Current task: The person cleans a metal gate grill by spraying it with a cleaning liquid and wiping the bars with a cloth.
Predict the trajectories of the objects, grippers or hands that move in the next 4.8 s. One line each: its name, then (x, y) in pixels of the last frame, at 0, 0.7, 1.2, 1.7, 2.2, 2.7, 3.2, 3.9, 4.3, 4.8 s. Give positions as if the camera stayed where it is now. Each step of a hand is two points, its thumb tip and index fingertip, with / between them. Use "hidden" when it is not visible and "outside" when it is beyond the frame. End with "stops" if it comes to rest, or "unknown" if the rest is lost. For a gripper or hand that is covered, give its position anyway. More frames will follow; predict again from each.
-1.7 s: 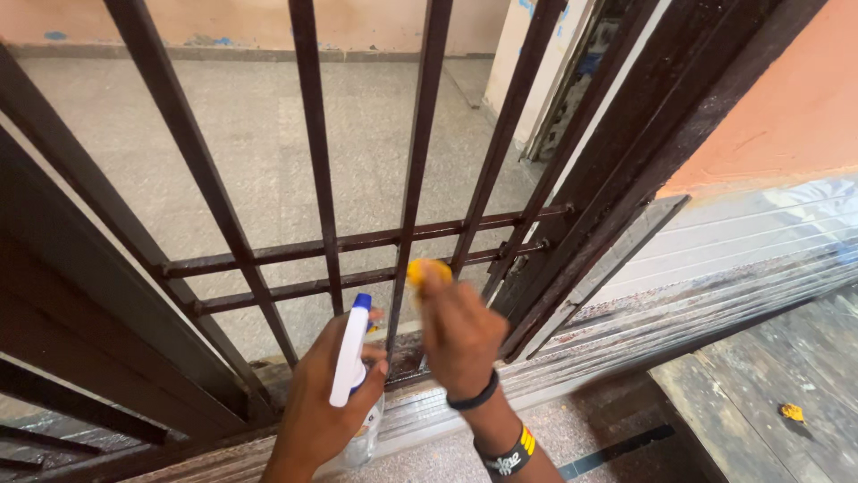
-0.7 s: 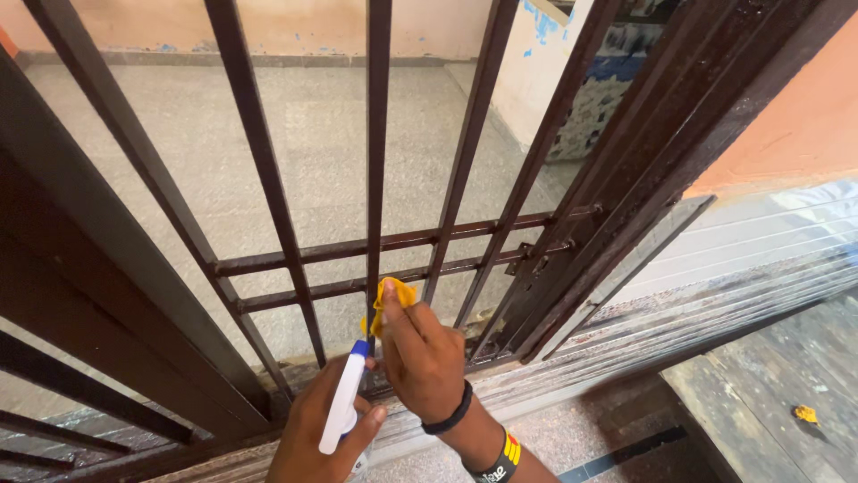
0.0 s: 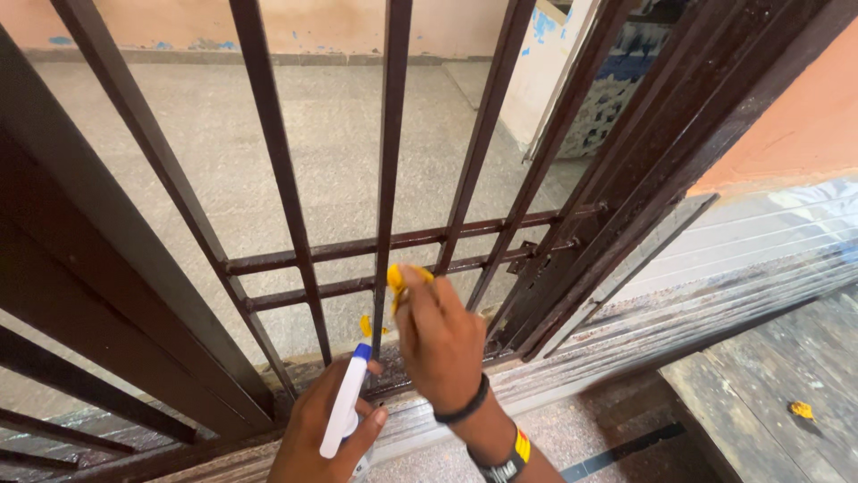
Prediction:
clear spray bottle with white and blue trigger head: (347, 421) (345, 423) (345, 420) (346, 421) (348, 419) (356, 422) (371, 418) (379, 411) (377, 407) (380, 394)
small yellow wiping cloth: (405, 280) (410, 260) (409, 264) (425, 254) (466, 251) (459, 252) (525, 235) (553, 236) (575, 206) (550, 214)
left hand: (384, 412)/(378, 364) (383, 415)/(376, 361) (379, 412)/(373, 357) (385, 409)/(376, 359) (381, 411)/(377, 358) (393, 413)/(388, 360) (404, 408)/(402, 357) (408, 402)/(404, 348) (410, 399)/(405, 348) (414, 388)/(410, 346)
right hand: (408, 298)/(405, 265) (407, 285)/(408, 238) (415, 282)/(413, 242) (432, 264)/(437, 238) (456, 262)/(459, 241) (445, 267)/(450, 239) (514, 249)/(519, 228) (560, 246)/(572, 222) (569, 222)/(582, 201) (532, 221)/(543, 208)

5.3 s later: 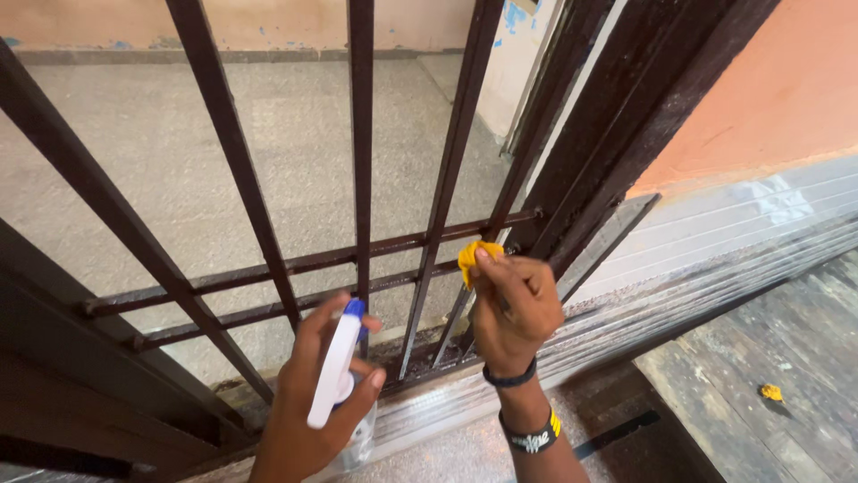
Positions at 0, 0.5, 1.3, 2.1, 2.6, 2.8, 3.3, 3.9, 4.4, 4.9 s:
clear spray bottle with white and blue trigger head: (343, 389) (347, 387) (346, 387) (346, 323) (347, 326) (333, 343) (328, 356) (355, 357) (350, 360) (356, 353)
small yellow wiping cloth: (477, 259) (491, 218) (489, 223) (438, 231) (429, 232) (426, 244) (433, 262) (434, 272) (433, 276) (426, 272)
left hand: (377, 379)/(348, 292) (383, 362)/(348, 280) (384, 361)/(357, 277) (402, 297)/(345, 172) (400, 303)/(349, 191) (387, 321)/(341, 201) (380, 328)/(373, 233) (402, 322)/(389, 251) (399, 333)/(391, 248) (395, 330)/(381, 244)
right hand: (476, 262)/(480, 254) (489, 224)/(498, 214) (490, 226)/(498, 216) (436, 237)/(440, 216) (426, 243)/(428, 225) (424, 252)/(425, 230) (429, 271)/(431, 250) (430, 277)/(431, 259) (433, 282)/(433, 265) (425, 286)/(427, 275)

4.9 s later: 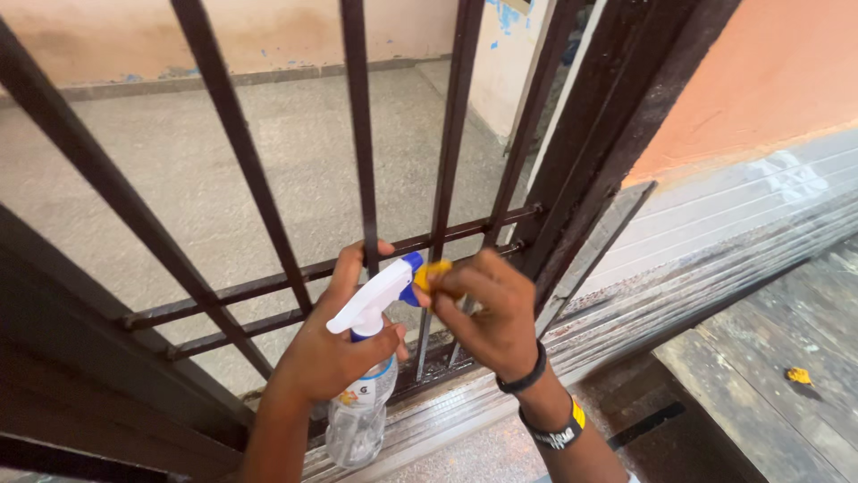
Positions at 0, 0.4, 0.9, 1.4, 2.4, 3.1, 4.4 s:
small yellow wiping cloth: (432, 276) (508, 198) (499, 180) (502, 193) (477, 285) (502, 261) (496, 263)
left hand: (404, 333)/(388, 251) (390, 338)/(386, 253) (385, 347)/(382, 252) (388, 340)/(381, 252) stops
right hand: (432, 289)/(433, 279) (510, 209)/(517, 208) (498, 189)/(510, 187) (499, 197)/(507, 194) (479, 288)/(491, 285) (502, 271)/(509, 258) (515, 292)/(500, 247)

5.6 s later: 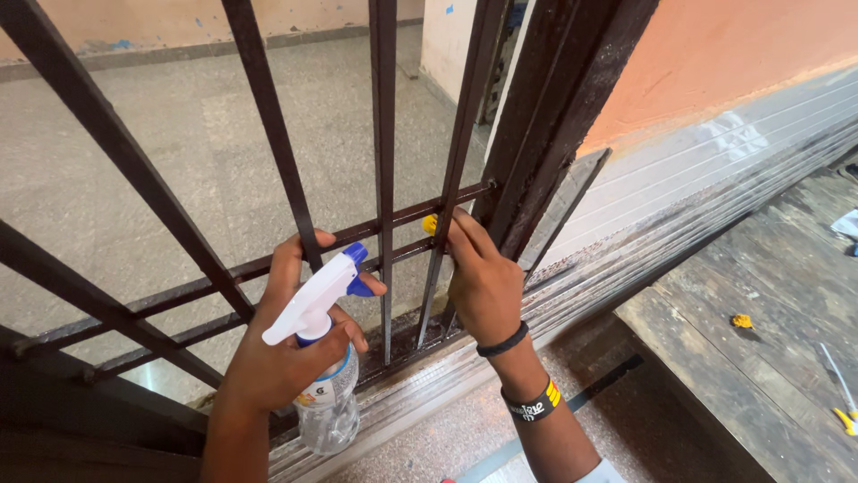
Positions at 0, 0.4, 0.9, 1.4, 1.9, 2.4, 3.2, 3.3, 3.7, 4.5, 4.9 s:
small yellow wiping cloth: (434, 224) (493, 253) (447, 224) (454, 226) (521, 246) (463, 215) (486, 250) (486, 256) (476, 303) (456, 247) (465, 259)
right hand: (459, 252)/(446, 213) (510, 270)/(499, 248) (470, 256)/(453, 212) (467, 245)/(451, 215) (513, 258)/(520, 238) (461, 256)/(449, 212) (492, 249)/(502, 234) (490, 259)/(495, 244) (493, 307)/(487, 306) (477, 276)/(453, 232) (480, 269)/(477, 226)

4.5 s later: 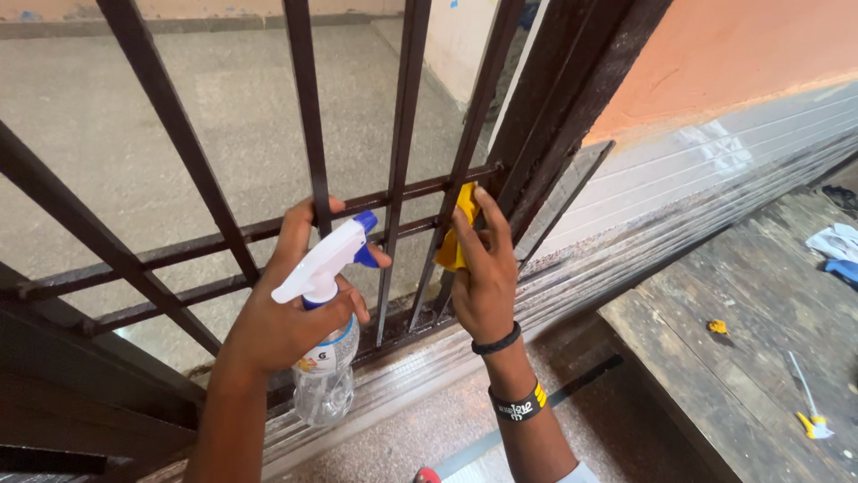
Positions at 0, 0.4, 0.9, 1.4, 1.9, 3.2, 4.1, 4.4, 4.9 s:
small yellow wiping cloth: (457, 228) (466, 240) (437, 236) (443, 232) (448, 237) (441, 263) (414, 298) (411, 303) (409, 319)
right hand: (476, 258)/(455, 212) (479, 251)/(480, 207) (456, 248)/(449, 198) (460, 251)/(455, 196) (457, 263)/(459, 202) (458, 283)/(464, 241) (421, 292)/(416, 286) (418, 300)/(414, 296) (422, 315)/(410, 306)

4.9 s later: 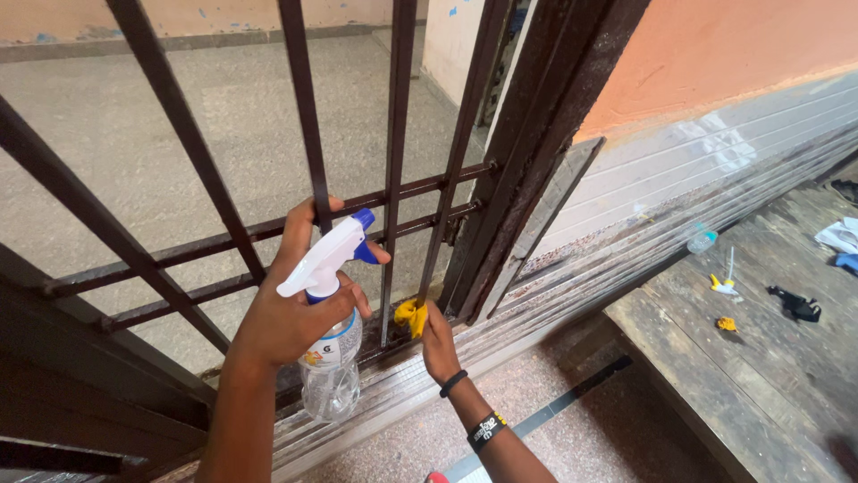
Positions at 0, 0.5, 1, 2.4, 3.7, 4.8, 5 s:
clear spray bottle with white and blue trigger head: (327, 315) (330, 313) (330, 317) (323, 318) (323, 311) (338, 410) (355, 448)
small yellow wiping cloth: (410, 317) (430, 253) (428, 258) (405, 322) (416, 337) (414, 330) (416, 328)
left hand: (351, 291)/(337, 199) (354, 295)/(341, 202) (352, 299)/(341, 204) (349, 306)/(332, 211) (346, 299)/(330, 204) (366, 390)/(325, 339) (375, 430)/(356, 392)
right hand: (422, 312)/(411, 304) (443, 252)/(438, 222) (450, 256)/(434, 220) (411, 321)/(414, 316) (428, 361)/(420, 324) (421, 350)/(408, 316) (426, 350)/(412, 319)

